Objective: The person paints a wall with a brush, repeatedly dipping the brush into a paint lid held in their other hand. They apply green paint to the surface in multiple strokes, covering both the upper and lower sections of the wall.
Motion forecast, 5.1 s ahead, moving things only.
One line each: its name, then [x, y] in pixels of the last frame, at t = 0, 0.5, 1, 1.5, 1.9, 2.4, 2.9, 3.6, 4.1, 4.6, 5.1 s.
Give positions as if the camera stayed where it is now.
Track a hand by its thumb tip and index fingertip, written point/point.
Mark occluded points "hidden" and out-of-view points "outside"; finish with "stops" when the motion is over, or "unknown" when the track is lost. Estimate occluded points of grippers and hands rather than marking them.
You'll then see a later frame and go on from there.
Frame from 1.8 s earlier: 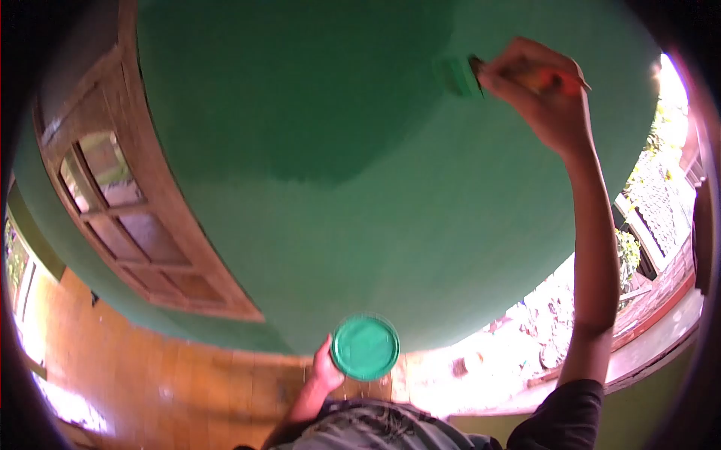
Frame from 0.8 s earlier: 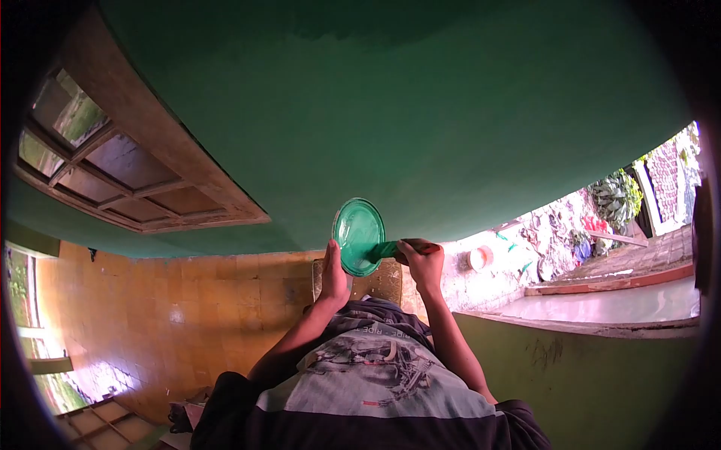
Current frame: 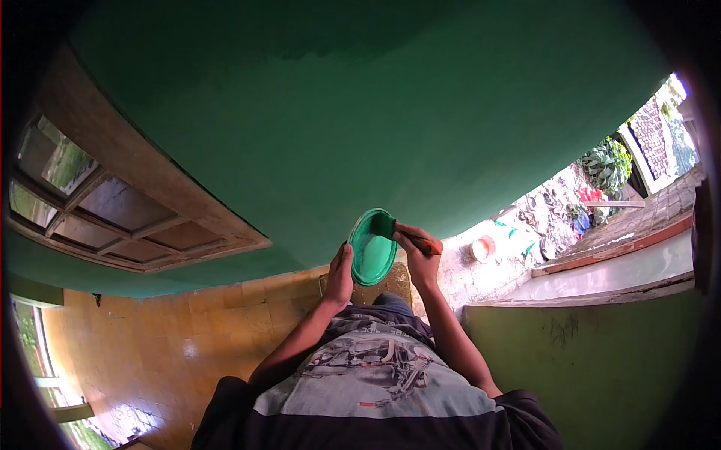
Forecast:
round green paint lid: [372, 246] [366, 243] [369, 253] [372, 246] [367, 241] [367, 253] [374, 252] [385, 253] [386, 256] [392, 256] [394, 257]
paintbrush with orange handle: [407, 235] [384, 269] [410, 248] [394, 257] [401, 269] [427, 243] [496, 142] [562, 22] [517, 43] [450, 84] [465, 79]
left hand: [345, 245]/[359, 241] [337, 237]/[357, 236] [337, 245]/[356, 243] [339, 242]/[363, 240] [334, 238]/[357, 234] [333, 243]/[355, 240] [334, 243]/[353, 242] [345, 248]/[362, 244] [345, 251]/[361, 246] [352, 251]/[369, 247] [355, 252]/[373, 246]
right hand: [398, 235]/[399, 225] [378, 278]/[373, 272] [404, 253]/[402, 248] [395, 255]/[395, 250] [398, 270]/[397, 265] [425, 240]/[427, 234] [490, 144]/[488, 131] [553, 37]/[549, 9] [521, 56]/[510, 34] [449, 95]/[448, 78] [445, 70]/[453, 54]

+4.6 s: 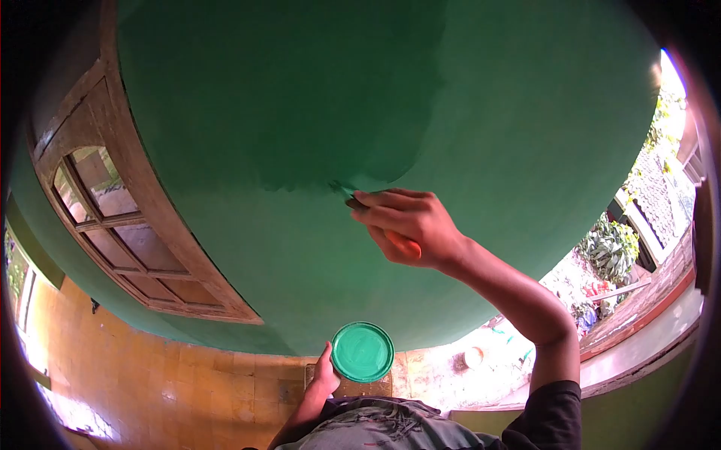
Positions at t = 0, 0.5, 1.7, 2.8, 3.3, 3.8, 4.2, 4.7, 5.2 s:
round green paint lid: [362, 352] [364, 353] [329, 355] [352, 352] [362, 350] [369, 344] [383, 344] [394, 339] [394, 341]
paintbrush with orange handle: [375, 218] [377, 217] [483, 224] [443, 213] [407, 221] [467, 223] [535, 224] [504, 214] [463, 220]
left hand: [326, 341]/[344, 341] [329, 342]/[347, 341] [296, 338]/[316, 340] [318, 336]/[337, 337] [329, 335]/[348, 336] [336, 330]/[355, 330] [351, 331]/[368, 332] [361, 327]/[379, 328] [361, 331]/[379, 330]
right hand: [377, 227]/[371, 215] [366, 210]/[365, 200] [465, 217]/[464, 212] [435, 209]/[435, 208] [410, 220]/[411, 217] [466, 220]/[467, 217] [531, 219]/[534, 217] [495, 214]/[499, 214] [463, 216]/[468, 212]

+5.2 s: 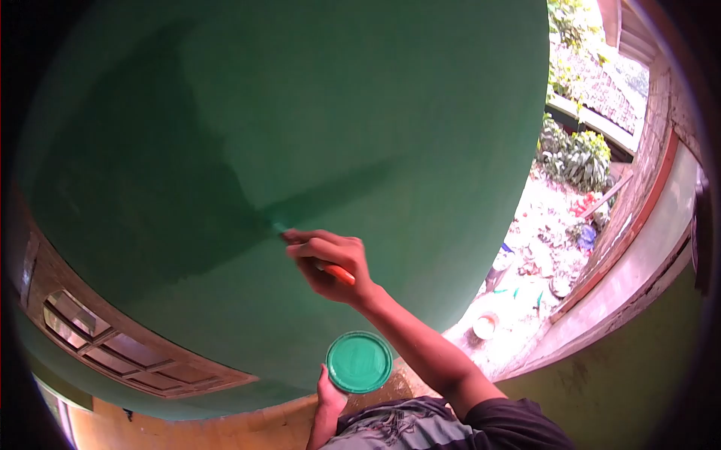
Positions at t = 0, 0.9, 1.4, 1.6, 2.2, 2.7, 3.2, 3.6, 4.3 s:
round green paint lid: [358, 361] [364, 361] [368, 361] [368, 362] [370, 364] [370, 362] [371, 361] [373, 361] [378, 364]
paintbrush with orange handle: [310, 252] [421, 198] [410, 200] [487, 172] [486, 170] [470, 181] [419, 199] [434, 190] [410, 213]
right hand: [313, 246]/[308, 244] [414, 193]/[412, 191] [403, 201]/[404, 199] [470, 170]/[468, 168] [474, 169]/[472, 166] [465, 178]/[465, 176] [415, 198]/[416, 194] [430, 188]/[429, 188] [413, 200]/[414, 204]

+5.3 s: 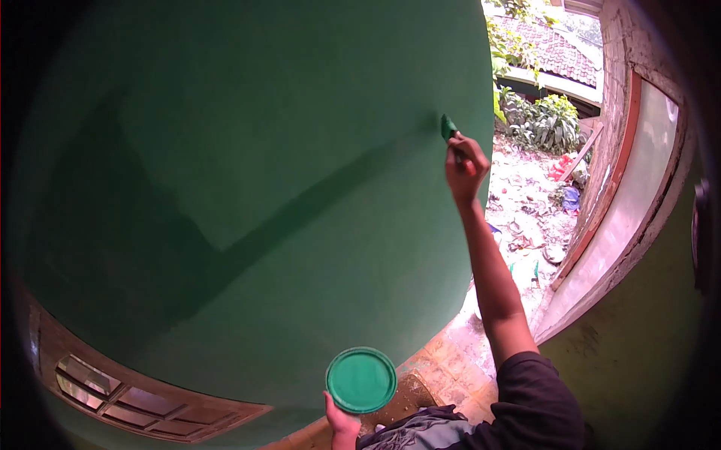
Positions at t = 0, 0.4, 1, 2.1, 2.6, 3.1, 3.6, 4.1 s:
round green paint lid: [360, 380] [365, 377] [345, 373] [324, 382] [326, 377] [341, 383] [342, 385] [344, 392]
paintbrush with orange handle: [454, 143] [419, 170] [377, 321] [343, 395] [343, 387] [406, 261] [411, 180] [472, 136]
left hand: [323, 391]/[340, 377] [325, 385]/[343, 374] [311, 384]/[325, 373] [299, 392]/[310, 384] [304, 388]/[316, 380] [308, 393]/[324, 382] [308, 395]/[323, 382] [310, 403]/[325, 388]
right hand: [446, 147]/[444, 147] [408, 173]/[408, 173] [372, 318]/[376, 318] [346, 399]/[342, 398] [338, 388]/[343, 386] [415, 258]/[407, 251] [409, 181]/[402, 175] [465, 139]/[463, 135]

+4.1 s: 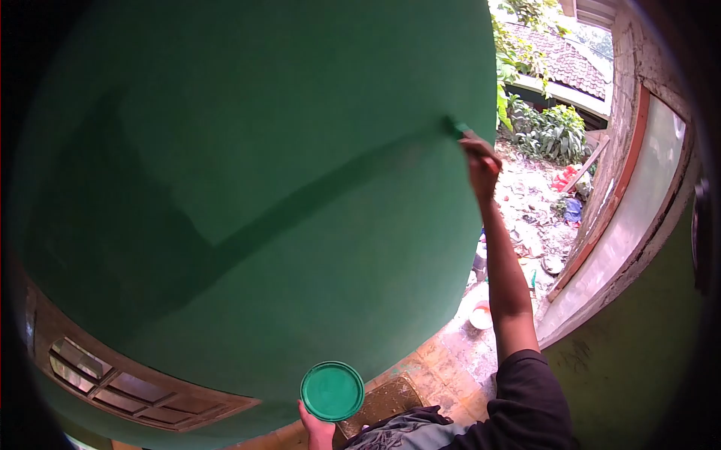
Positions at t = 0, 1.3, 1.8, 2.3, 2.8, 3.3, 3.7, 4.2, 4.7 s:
round green paint lid: [331, 391] [349, 379] [349, 377] [353, 376] [356, 375] [357, 381] [349, 390] [343, 388] [320, 398]
paintbrush with orange handle: [473, 144] [438, 154] [496, 130] [499, 136] [465, 144] [465, 157] [479, 138] [426, 326] [385, 352]
left hand: [297, 400]/[313, 387] [313, 381]/[331, 371] [314, 379]/[331, 369] unknown
right hand: [466, 147]/[464, 142] [437, 149]/[434, 149] [487, 134]/[483, 129] [491, 136]/[488, 132] [459, 146]/[459, 143] [462, 155]/[463, 153] [478, 138]/[476, 136] [420, 324]/[419, 324] [377, 356]/[377, 353]

